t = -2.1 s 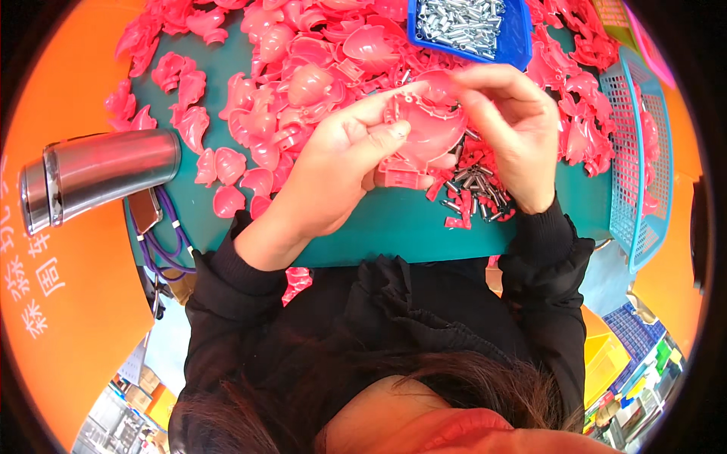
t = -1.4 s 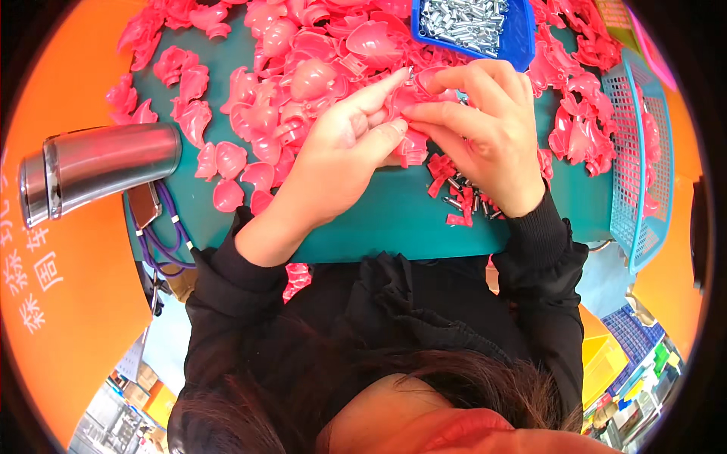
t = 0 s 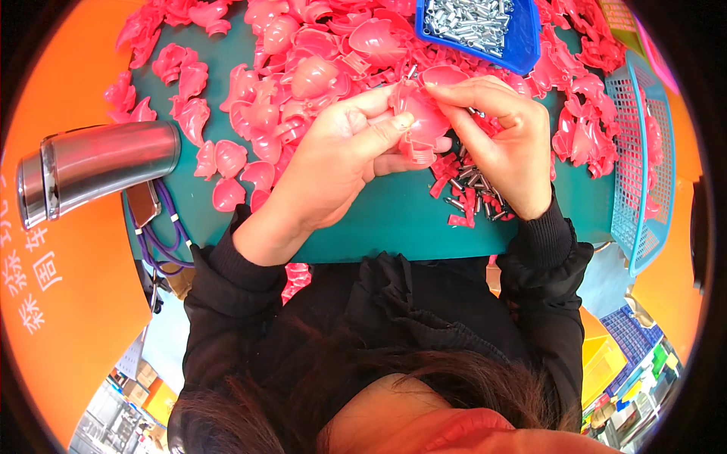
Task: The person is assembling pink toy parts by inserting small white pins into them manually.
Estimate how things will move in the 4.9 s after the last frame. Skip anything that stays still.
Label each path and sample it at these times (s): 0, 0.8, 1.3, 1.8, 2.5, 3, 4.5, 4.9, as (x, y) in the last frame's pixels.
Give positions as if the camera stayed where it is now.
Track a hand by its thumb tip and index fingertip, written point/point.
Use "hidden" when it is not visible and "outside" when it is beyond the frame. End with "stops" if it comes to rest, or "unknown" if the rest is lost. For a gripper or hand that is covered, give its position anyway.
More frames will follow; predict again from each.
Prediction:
pink toy body half shell: (418, 118) (384, 69) (396, 87) (418, 108) (413, 114) (405, 110) (356, 51) (350, 49)
ribbed pink belly shell: (444, 77) (444, 77) (479, 74) (441, 116) (436, 113) (429, 111) (437, 97) (437, 97)
left hand: (410, 114)/(431, 100) (355, 70)/(372, 36) (392, 100)/(388, 47) (436, 155)/(429, 57) (430, 164)/(419, 59) (422, 157)/(410, 61) (297, 48)/(345, 39) (297, 41)/(341, 49)
right hand: (452, 108)/(440, 89) (463, 106)/(462, 88) (484, 94)/(490, 92) (474, 108)/(450, 124) (469, 112)/(441, 121) (459, 113)/(437, 122) (526, 112)/(529, 102) (476, 106)/(475, 94)

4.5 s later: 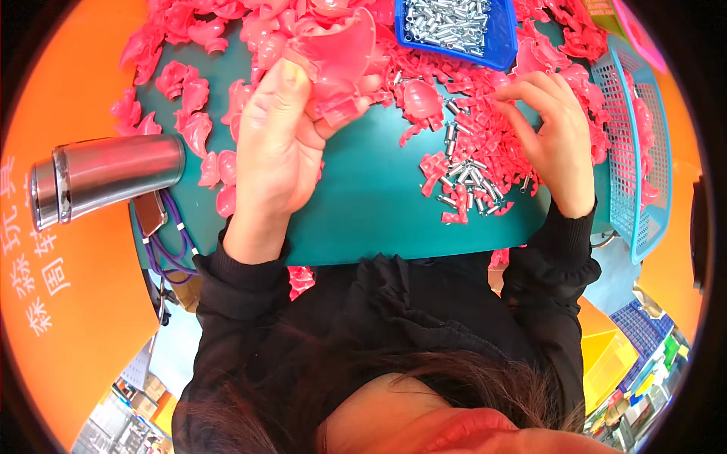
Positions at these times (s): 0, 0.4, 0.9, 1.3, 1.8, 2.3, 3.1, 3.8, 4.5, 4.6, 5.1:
pink toy body half shell: (338, 62) (333, 61) (351, 70) (352, 69) (365, 76) (406, 129) (416, 155) (396, 161) (394, 164) (399, 156) (400, 123)
small silver pin: hidden hidden hidden hidden (455, 105) (446, 86) (426, 109) (409, 129) (399, 130) (399, 117) (422, 72)
left hand: (285, 63)/(328, 52) (285, 57)/(325, 61) (310, 68)/(343, 57) (314, 65)/(347, 55) (341, 73)/(361, 69) (390, 107)/(404, 100) (394, 116)/(415, 125) (377, 105)/(414, 143) (383, 113)/(408, 146) (386, 105)/(411, 130) (398, 128)/(405, 74)
right hand: (511, 107)/(512, 97) (461, 106)/(459, 95) (463, 102)/(461, 90) (462, 104)/(464, 94) (461, 106)/(459, 97) (463, 88)/(449, 84) (430, 122)/(427, 114) (454, 140)/(445, 134) (442, 159)/(428, 148) (443, 130)/(431, 124) (434, 120)/(428, 120)

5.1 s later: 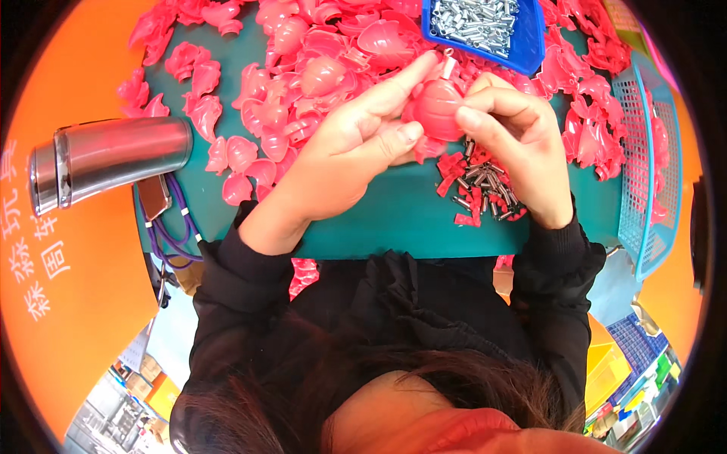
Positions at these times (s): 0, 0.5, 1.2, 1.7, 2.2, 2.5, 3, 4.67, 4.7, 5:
pink toy body half shell: (420, 119) (426, 120) (424, 108) (422, 115) (422, 129) (436, 83) (416, 75) (356, 37) (359, 39) (405, 76)
ribbed pink belly shell: (441, 110) (450, 120) (448, 109) (446, 116) (446, 129) (430, 113) (400, 114) (400, 114) (400, 114) hidden
small silver pin: (448, 68) (451, 72) (440, 64) (441, 65) (439, 82) (421, 74) (376, 55) (316, 33) (319, 34) (369, 60)
pink toy body matching half shell: hidden hidden hidden hidden hidden hidden hidden (424, 108) (440, 105) (462, 72)
left hand: (419, 125)/(428, 69) (439, 155)/(434, 54) (432, 143)/(421, 59) (430, 149)/(419, 57) (430, 164)/(428, 83) (424, 116)/(416, 70) (382, 87)/(401, 74) (336, 60)/(345, 42) (340, 61)/(346, 42) (387, 88)/(401, 81)
right hand: (457, 119)/(450, 119) (478, 114)/(460, 128) (483, 102)/(460, 118) (480, 105)/(454, 112) (472, 122)/(462, 150) (439, 119)/(452, 123) (580, 96)/(566, 74) (440, 123)/(432, 85) (446, 115)/(440, 78) (487, 87)/(482, 39)

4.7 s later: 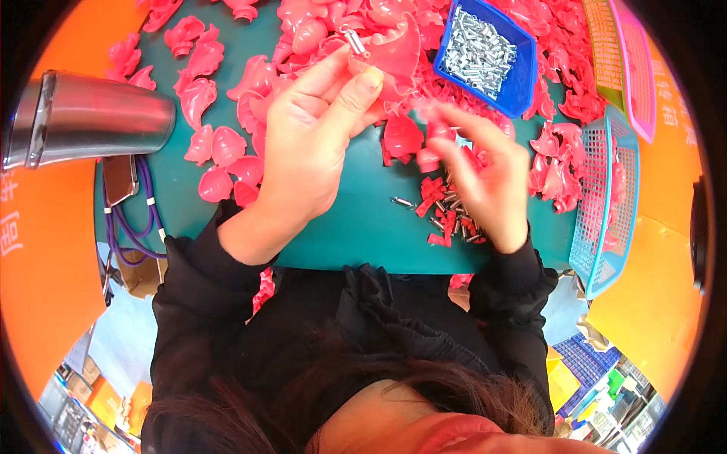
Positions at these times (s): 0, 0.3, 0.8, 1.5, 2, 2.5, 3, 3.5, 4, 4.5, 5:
pink toy body half shell: (390, 59) (418, 102) (418, 110) (437, 117) (423, 115) (425, 120) (413, 120) (420, 123) (410, 127) (432, 131) (467, 200)
small silver pin: (354, 43) (389, 80) (402, 85) (449, 81) (430, 78) (428, 81) (413, 85) (421, 86) (400, 83) (431, 95) (481, 191)
pink toy body matching half shell: (436, 134) (466, 109) (465, 109) (470, 111) (450, 108) (450, 116) (437, 117) (446, 123) (430, 127) (460, 148) (480, 185)
left hand: (369, 75)/(374, 58) (401, 110)/(412, 106) (413, 120)/(418, 101) (412, 125)/(413, 84) (421, 125)/(410, 80) (426, 128)/(433, 97) (425, 129)/(421, 94) (428, 135)/(421, 93) (415, 116)/(422, 105) (428, 158)/(428, 94) (440, 231)/(417, 186)
right hand: (440, 144)/(441, 110) (485, 126)/(490, 85) (482, 134)/(487, 93) (467, 133)/(471, 96) (451, 134)/(459, 96) (451, 142)/(458, 106) (435, 144)/(447, 106) (442, 149)/(450, 108) (411, 174)/(436, 100) (442, 173)/(449, 107) (465, 215)/(456, 174)

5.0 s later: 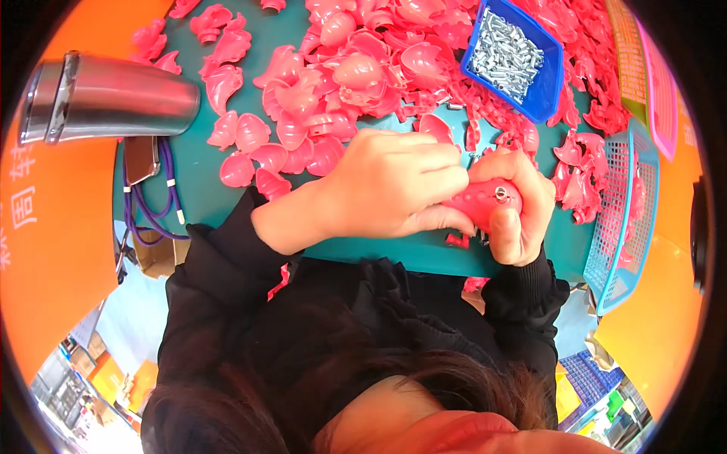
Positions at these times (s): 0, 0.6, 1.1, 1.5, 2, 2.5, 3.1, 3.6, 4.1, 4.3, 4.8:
pink toy body half shell: (486, 202) (647, 190) (645, 199) (646, 201) (645, 198) (644, 197) (644, 197) (644, 197) (642, 198) hidden hidden
pink toy body matching half shell: (500, 187) (652, 185) (650, 195) (649, 198) (648, 195) (647, 194) (647, 194) (647, 194) (646, 196) hidden hidden
pink toy body half shell: hidden hidden hidden hidden hidden hidden (283, 50) (283, 50) (283, 50) (283, 50) (290, 34)
left hand: (458, 231)/(438, 184) (324, 77)/(302, 48) (304, 93)/(305, 70) (264, 71)/(269, 53) (308, 95)/(322, 51) (316, 80)/(328, 50) (229, 36)/(237, 2) (263, 261)/(269, 253) (276, 134)/(283, 88) (296, 119)/(294, 72) (317, 64)/(290, 24)
right hand: (483, 216)/(477, 175) (642, 169)/(659, 175) (644, 192)/(659, 199) (641, 191)/(655, 198) stops

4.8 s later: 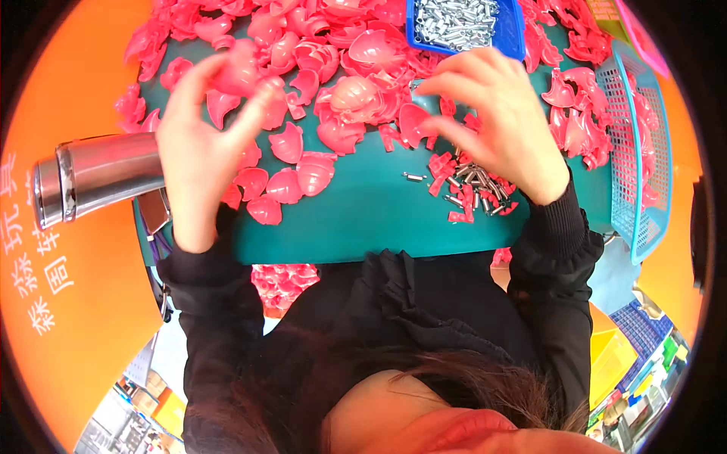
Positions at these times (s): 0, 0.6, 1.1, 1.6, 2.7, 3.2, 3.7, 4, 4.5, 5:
ribbed pink belly shell: (415, 123) (446, 93) (435, 115) (425, 114) (428, 110) (425, 106) (424, 109) (417, 83) hidden hidden
pink toy body half shell: (240, 70) (365, 66) (411, 104) (397, 113) (403, 103) (401, 102) (397, 107) (389, 84) (339, 64) (380, 79)
left hand: (268, 92)/(233, 64) (315, 55)/(381, 44) (414, 137)/(412, 63) (420, 147)/(411, 64) (416, 149)/(404, 57) (418, 143)/(402, 54) (416, 148)/(409, 60) (406, 112)/(389, 50) (272, 61)/(311, 43) (356, 83)/(364, 52)
right hand: (443, 120)/(436, 88) (458, 115)/(466, 110) (447, 119)/(429, 94) (448, 147)/(439, 71) (463, 104)/(440, 115) (455, 105)/(434, 115) (453, 109)/(446, 131) (436, 107)/(424, 105) (407, 153)/(403, 129) (429, 121)/(429, 113)

